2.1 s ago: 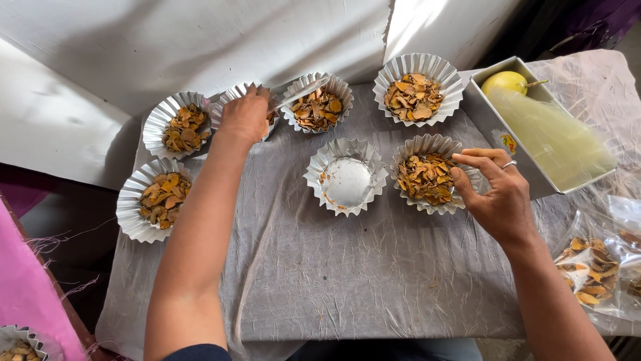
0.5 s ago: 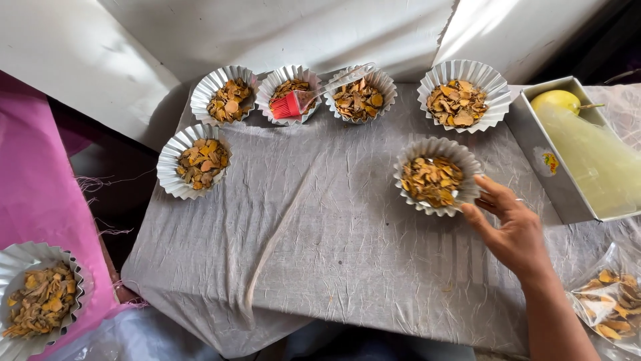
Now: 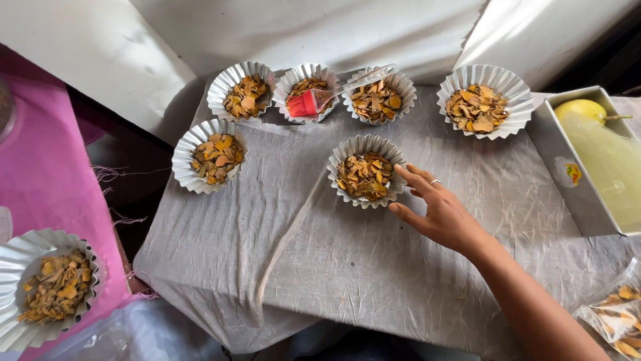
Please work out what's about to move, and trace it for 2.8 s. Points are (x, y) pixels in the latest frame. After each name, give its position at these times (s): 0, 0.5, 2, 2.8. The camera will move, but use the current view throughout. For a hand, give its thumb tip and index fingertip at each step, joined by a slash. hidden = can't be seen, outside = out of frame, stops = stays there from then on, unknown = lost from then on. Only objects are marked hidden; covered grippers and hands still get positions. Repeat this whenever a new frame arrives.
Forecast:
fluted metal tin of turmeric slices: (367, 171) (385, 168) stops
large fluted metal tin of turmeric slices: (45, 288) (45, 288) (46, 275) (51, 276)
right hand: (394, 211)/(397, 168) (431, 225)/(435, 183) (458, 213)/(464, 186) (454, 218)/(455, 196)

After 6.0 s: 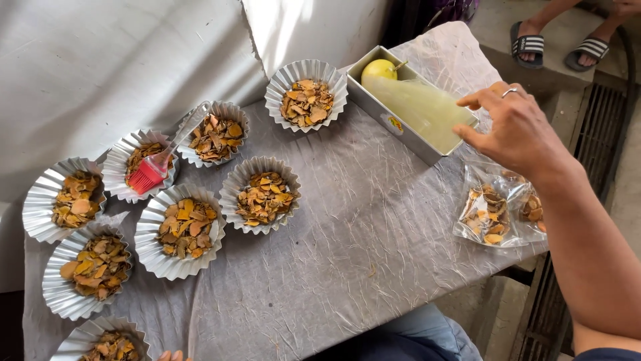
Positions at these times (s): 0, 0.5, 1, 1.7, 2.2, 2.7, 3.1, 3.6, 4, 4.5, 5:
clear plastic zip bag: (426, 108) (434, 103) (458, 58) (351, 231) (355, 237) (341, 247) (314, 214) (318, 224) (323, 240) (304, 235) (321, 192)
right hand: (459, 131)/(461, 104) (482, 93)/(480, 90) (519, 47)/(526, 45) (372, 187)/(365, 188) (407, 299)/(338, 174) (335, 294)/(329, 199) (338, 259)/(355, 230) (346, 236)/(365, 249) (326, 307)/(313, 232) (316, 277)/(288, 206) (324, 218)/(297, 173)

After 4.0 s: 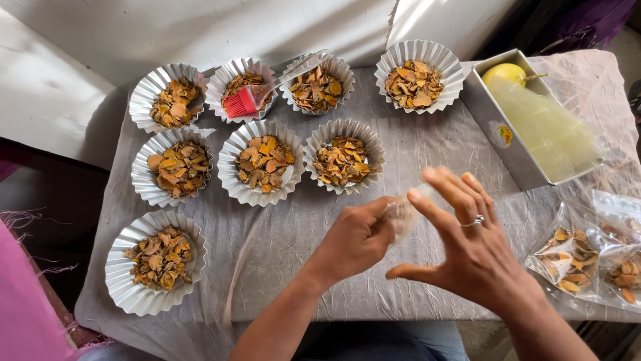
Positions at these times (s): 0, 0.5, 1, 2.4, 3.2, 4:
clear plastic zip bag: (406, 213) (377, 204) (411, 170) (406, 151) (398, 157) (398, 155)
handful of dried turmeric slices: (342, 161) (342, 161) (342, 161) (367, 159) (381, 144) (393, 161)
left hand: (393, 225)/(413, 203) (377, 208)/(378, 198) (352, 163)/(351, 145) (360, 160)/(362, 153) (374, 151)/(399, 126) (384, 173)/(388, 154)
right hand: (389, 274)/(413, 198) (373, 248)/(380, 170) (405, 195)/(396, 142) (397, 182)/(392, 117) (371, 182)/(390, 111) (378, 189)/(395, 117)

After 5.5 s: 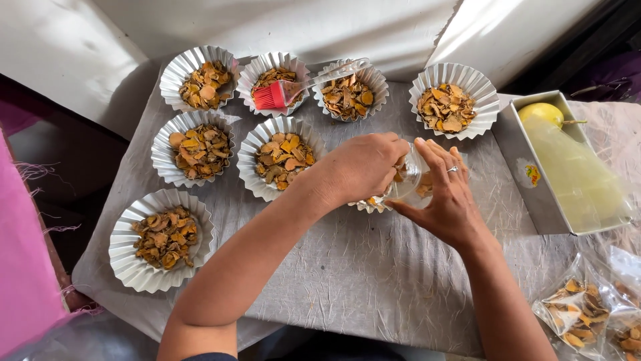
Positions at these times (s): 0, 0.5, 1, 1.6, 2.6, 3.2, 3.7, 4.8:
clear plastic zip bag: (413, 176) (418, 174) (427, 179) (434, 178) (431, 181) (422, 175) (420, 177) (423, 184)
handful of dried turmeric slices: (400, 168) (405, 172) (425, 183) (440, 188) (440, 191) (386, 140) (411, 179) (430, 196)
left hand: (388, 170)/(393, 164) (398, 172)/(414, 164) (418, 178)/(423, 163) (370, 192)/(382, 166) (383, 177)/(389, 174) (401, 153)/(395, 149) (406, 160)/(419, 156) (371, 172)/(374, 170)
right hand: (391, 207)/(417, 142) (387, 203)/(423, 139) (397, 209)/(449, 136) (417, 209)/(436, 146) (413, 211)/(433, 147) (402, 207)/(433, 143) (391, 204)/(431, 141) (405, 214)/(425, 149)

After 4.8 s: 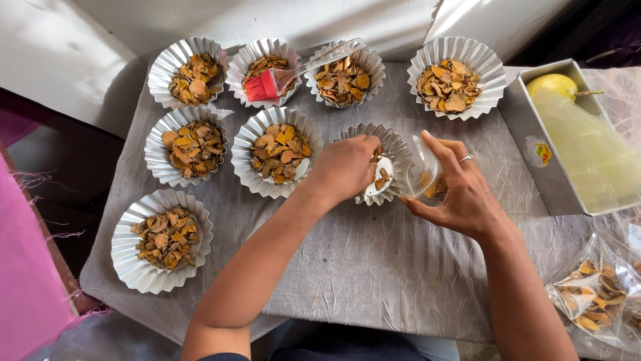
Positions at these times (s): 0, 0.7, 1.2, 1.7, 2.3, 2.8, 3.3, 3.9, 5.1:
clear plastic zip bag: (423, 171) (413, 173) (422, 169) (442, 160) (433, 165) (432, 165) (433, 166) (430, 167) (419, 164)
handful of dried turmeric slices: (431, 185) (419, 185) (424, 178) (445, 165) (435, 172) (435, 172) (435, 173) (432, 174) (420, 174)
left hand: (369, 162)/(372, 159) (409, 171)/(401, 153) (416, 162)/(423, 139) (363, 179)/(371, 163) (379, 169)/(372, 152) (382, 189)/(377, 160) (374, 175)/(376, 157) (361, 169)/(371, 168) (410, 141)/(416, 120)
right hand: (405, 204)/(424, 135) (389, 204)/(419, 133) (390, 199)/(433, 126) (412, 190)/(458, 120) (403, 197)/(442, 123) (404, 199)/(442, 124) (405, 200)/(442, 124) (404, 203)/(437, 129) (387, 193)/(436, 126)

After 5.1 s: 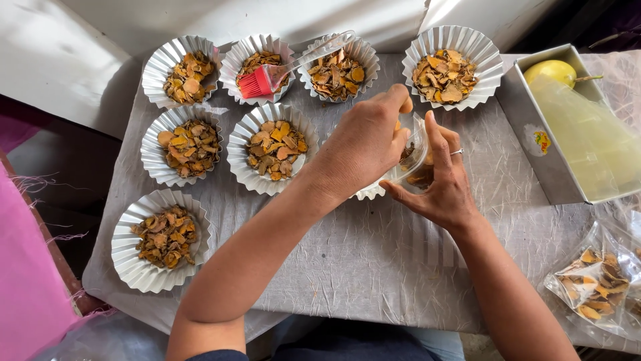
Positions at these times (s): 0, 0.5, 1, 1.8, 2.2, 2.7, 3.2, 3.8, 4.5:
clear plastic zip bag: (414, 155) (420, 152) (430, 153) (438, 148) (437, 150) (436, 148) (435, 150) (431, 156) (447, 147)
handful of dried turmeric slices: (415, 165) (417, 152) (434, 168) (439, 157) (438, 158) (438, 157) (436, 158) (434, 174) (445, 148)
left hand: (403, 132)/(408, 110) (402, 136)/(407, 127) (428, 149)/(429, 142) (366, 164)/(372, 160) (373, 166)/(379, 161) (360, 172)/(369, 163) (361, 170)/(366, 165) (420, 149)/(416, 153) (372, 174)/(375, 166)
right hand: (383, 186)/(430, 116) (388, 181)/(446, 111) (396, 175)/(451, 109) (406, 172)/(463, 106) (404, 174)/(458, 107) (405, 174)/(459, 107) (402, 177)/(455, 109) (395, 182)/(443, 114) (413, 168)/(476, 102)

